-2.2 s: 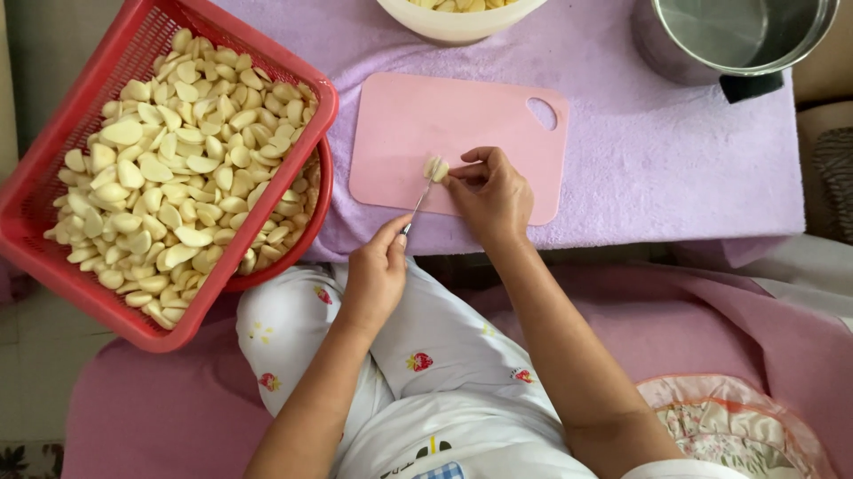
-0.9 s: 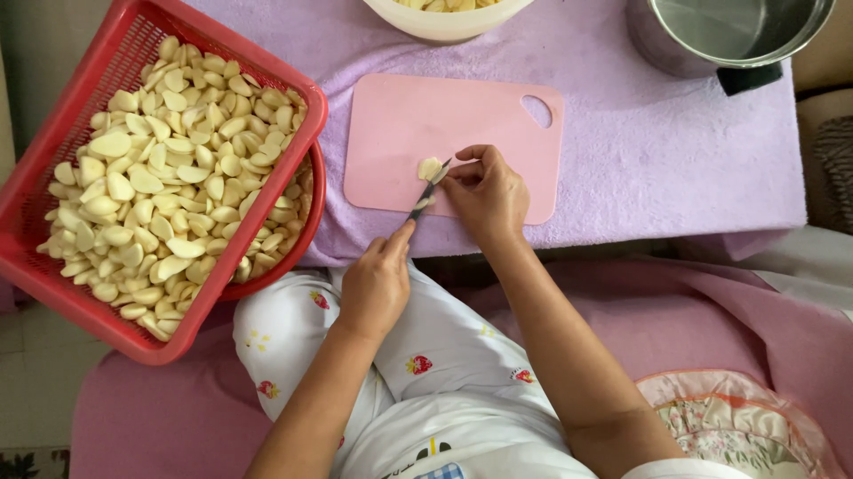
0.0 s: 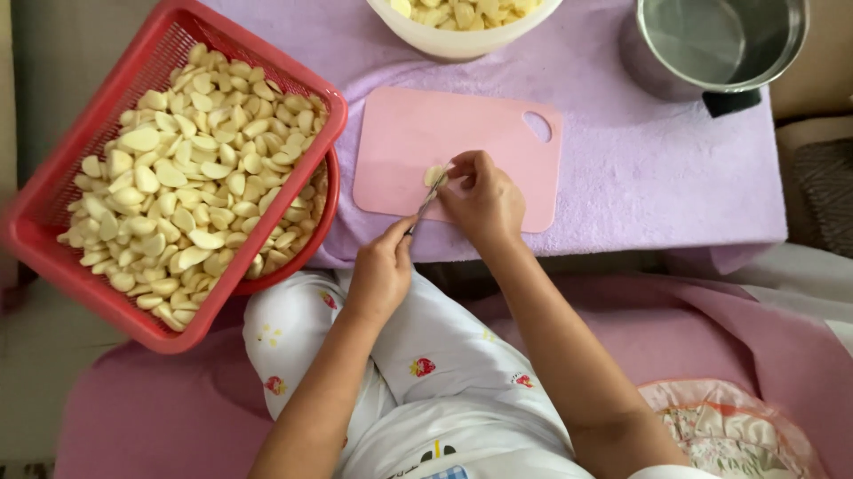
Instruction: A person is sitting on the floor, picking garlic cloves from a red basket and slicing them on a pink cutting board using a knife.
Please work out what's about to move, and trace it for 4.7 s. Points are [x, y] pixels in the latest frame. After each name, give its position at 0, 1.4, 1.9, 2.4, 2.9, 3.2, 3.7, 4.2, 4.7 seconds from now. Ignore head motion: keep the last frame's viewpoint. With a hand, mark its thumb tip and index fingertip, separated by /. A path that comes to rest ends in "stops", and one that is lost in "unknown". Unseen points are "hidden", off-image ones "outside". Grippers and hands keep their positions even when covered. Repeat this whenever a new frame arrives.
small knife with dark handle: [422, 210] [403, 210] [407, 220] [409, 221] [417, 205] [430, 54] [429, 45] [401, 226] [376, 257]
peeled garlic clove: [436, 177] [429, 177] [428, 191] [418, 207] [429, 190] outside hidden hidden hidden
left hand: [408, 238]/[418, 214] [387, 247]/[393, 223] [394, 257]/[399, 233] [401, 254]/[405, 230] [412, 235]/[417, 209] [408, 125]/[410, 75] [413, 54]/[420, 36] [396, 237]/[383, 201] [361, 301]/[348, 264]
right hand: [439, 195]/[456, 167] [460, 184]/[453, 160] [442, 173]/[419, 171] [417, 221]/[417, 198] [439, 191]/[429, 188] outside [444, 31]/[444, 4] [421, 224]/[419, 208] [437, 180]/[415, 168]

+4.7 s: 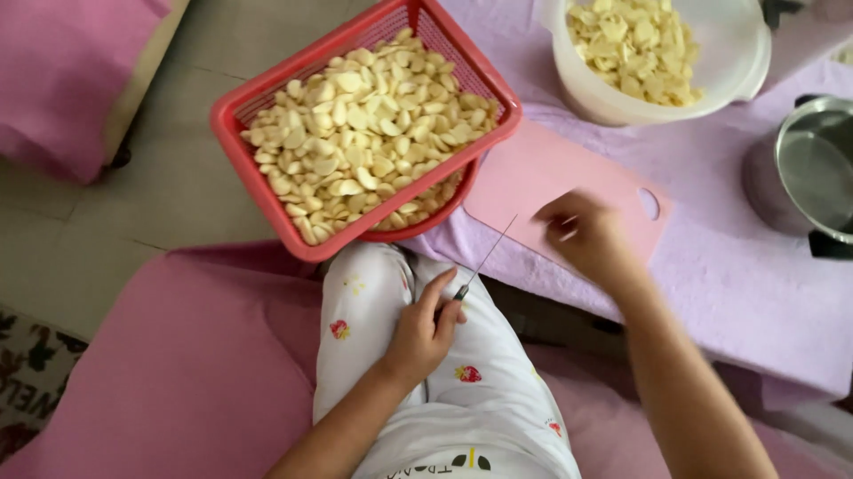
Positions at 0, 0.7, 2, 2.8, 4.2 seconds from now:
small knife with dark handle: [476, 273] [449, 322] [327, 130] [315, 146] [326, 141]
red rectangular basket of garlic: [364, 126] [364, 126] [374, 151] [380, 150] [380, 150]
left hand: [454, 303]/[455, 268] [428, 352]/[430, 319] [323, 165]/[310, 129] [386, 152]/[408, 154] [317, 175]/[318, 136]
right hand: [555, 231]/[543, 214] [498, 142]/[474, 126] [480, 98]/[465, 64] [446, 123]/[428, 101] [436, 123]/[435, 92]

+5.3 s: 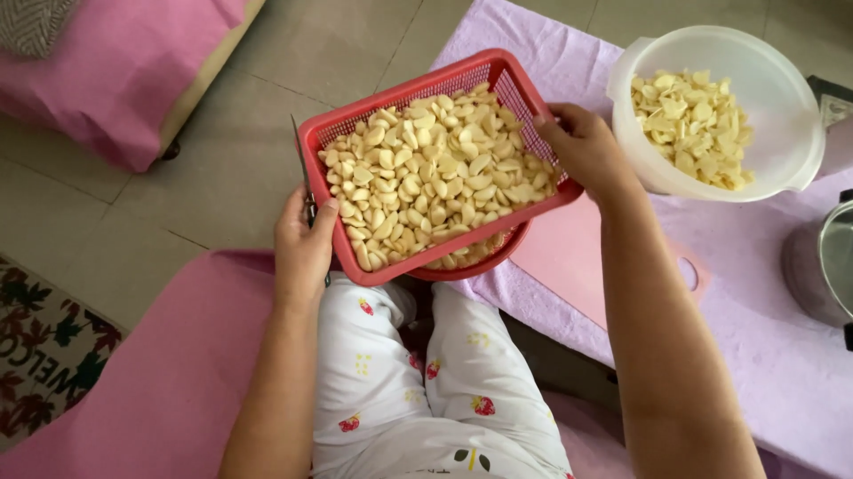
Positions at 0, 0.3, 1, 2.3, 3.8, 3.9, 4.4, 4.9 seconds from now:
small knife with dark handle: [307, 186] [292, 183] [269, 181] [268, 171] [384, 141] [374, 140] [438, 124] [440, 160]
red rectangular basket of garlic: [437, 165] [441, 198] [440, 167] [431, 180] [452, 175] stops
peeled garlic clove: hidden hidden hidden hidden hidden hidden [525, 183] [627, 236]
left hand: [336, 199]/[316, 174] [319, 192]/[313, 180] [293, 180]/[282, 157] [296, 182]/[287, 164] [374, 179]/[374, 160] [378, 172]/[374, 157] [456, 173]/[448, 146] [424, 184]/[435, 160]
right hand: [529, 125]/[530, 113] [546, 172]/[543, 162] [595, 150]/[590, 132] [567, 145]/[558, 137] [490, 153]/[479, 141] [517, 138]/[501, 128] [538, 161]/[528, 152] [628, 243]/[635, 226]

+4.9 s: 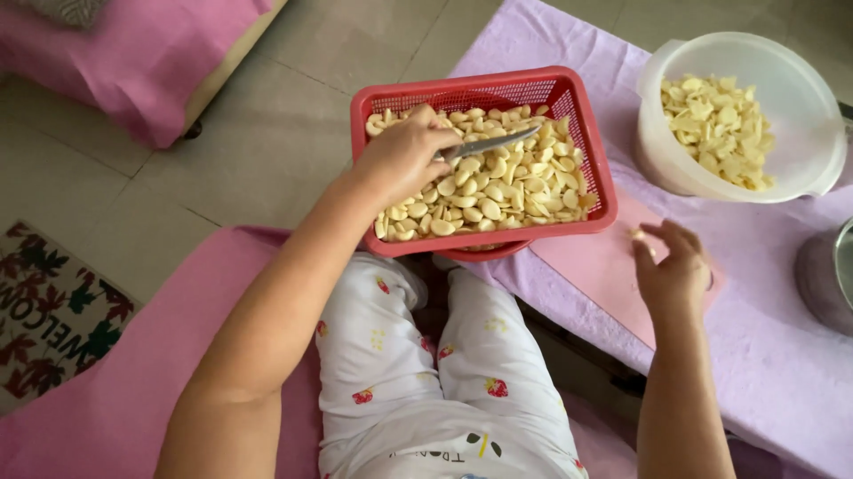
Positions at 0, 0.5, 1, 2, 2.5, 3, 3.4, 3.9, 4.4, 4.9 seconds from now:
small knife with dark handle: [464, 149] [432, 170] [359, 118] [359, 126] stops
peeled garlic clove: hidden hidden hidden hidden hidden hidden hidden [500, 137] [529, 140] [560, 144]
left hand: [447, 171]/[458, 148] [424, 196]/[417, 181] [378, 140]/[388, 127] [378, 146]/[386, 137] [376, 146]/[386, 136] [380, 148]/[390, 137] [378, 148]/[389, 139] [376, 149]/[387, 140] [378, 149]/[389, 145] [379, 147]/[388, 137]
right hand: [638, 243]/[645, 227] [505, 205]/[506, 183] [449, 182]/[473, 135] [549, 170]/[544, 147] [466, 159]/[465, 134] [550, 137]/[536, 123] [502, 169]/[489, 150] [500, 155]/[487, 133] [560, 113]/[548, 108] [547, 162]/[539, 142]

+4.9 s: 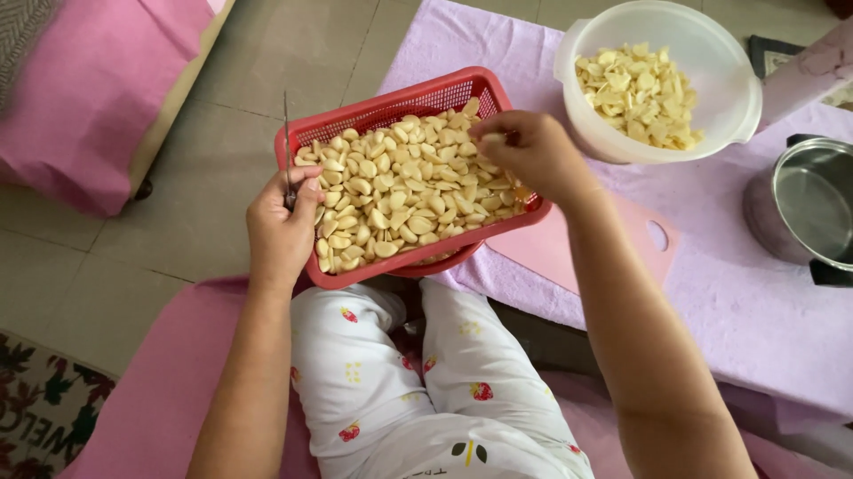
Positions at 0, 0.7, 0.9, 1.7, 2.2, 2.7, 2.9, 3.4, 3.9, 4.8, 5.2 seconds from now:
small knife with dark handle: [288, 169] [311, 178] [470, 222] [554, 279] [558, 278] [573, 275] [570, 276] [569, 274] stops
peeled garlic clove: [598, 226] [598, 226] [598, 226] [602, 254] [594, 261] [593, 258] stops
peeled garlic clove: [490, 141] [596, 164] [586, 179] [553, 228] stops
peeled garlic clove: hidden [622, 165] [610, 183] [570, 238] stops
small peeled garlic clove: hidden [607, 166] [595, 186] [558, 250] stops
left hand: [312, 179]/[319, 168] [337, 187]/[316, 154] [455, 261]/[469, 242] [530, 307]/[538, 281] [542, 300]/[550, 278] [548, 307]/[564, 281] [542, 310]/[559, 286] [539, 307]/[558, 282] [538, 301]/[558, 277] [530, 311]/[555, 282] [532, 304]/[553, 277]
right hand: [481, 161]/[471, 143] [608, 163]/[607, 149] [552, 232]/[539, 222] [601, 266]/[604, 255] [586, 270]/[594, 256] [586, 268]/[592, 261] stops

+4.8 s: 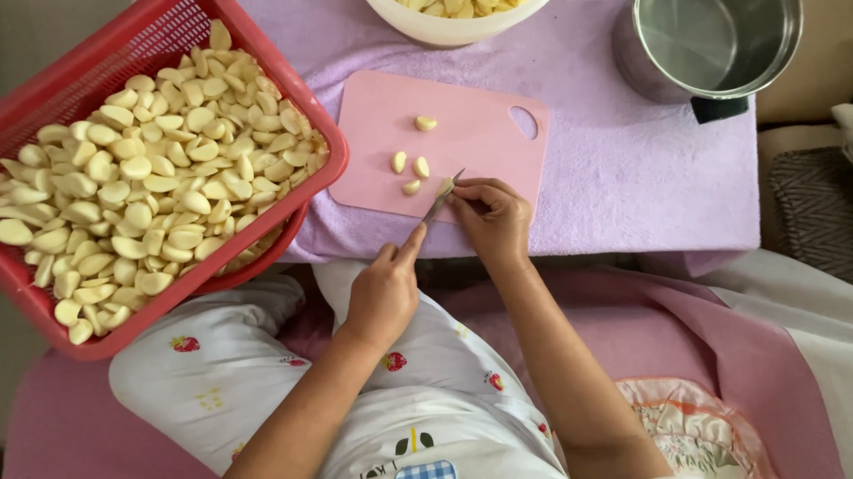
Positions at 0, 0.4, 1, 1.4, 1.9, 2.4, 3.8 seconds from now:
left hand: [404, 265]/[422, 224] [404, 256]/[420, 217] [404, 272]/[420, 233] [412, 259]/[427, 218] [409, 257]/[424, 215] [415, 247]/[430, 212] [405, 249]/[421, 215]

